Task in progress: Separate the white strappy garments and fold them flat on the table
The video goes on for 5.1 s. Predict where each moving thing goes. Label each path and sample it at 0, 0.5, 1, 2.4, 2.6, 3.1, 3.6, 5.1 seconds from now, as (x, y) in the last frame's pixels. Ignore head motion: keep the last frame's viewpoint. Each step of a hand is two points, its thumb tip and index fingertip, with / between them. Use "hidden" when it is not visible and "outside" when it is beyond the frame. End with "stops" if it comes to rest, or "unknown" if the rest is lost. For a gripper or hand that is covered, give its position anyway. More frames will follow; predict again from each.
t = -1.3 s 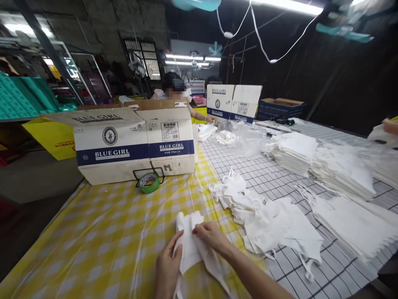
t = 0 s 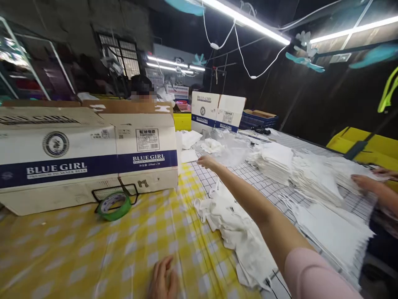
white strappy garment: (218, 202) (224, 201) (225, 188) outside outside outside outside outside
left hand: (176, 269)/(174, 259) (176, 268)/(176, 260) (178, 269)/(178, 262) outside outside outside outside outside
right hand: (197, 163)/(198, 162) (233, 200)/(229, 195) (231, 181)/(231, 182) (217, 286)/(220, 297) outside outside outside outside

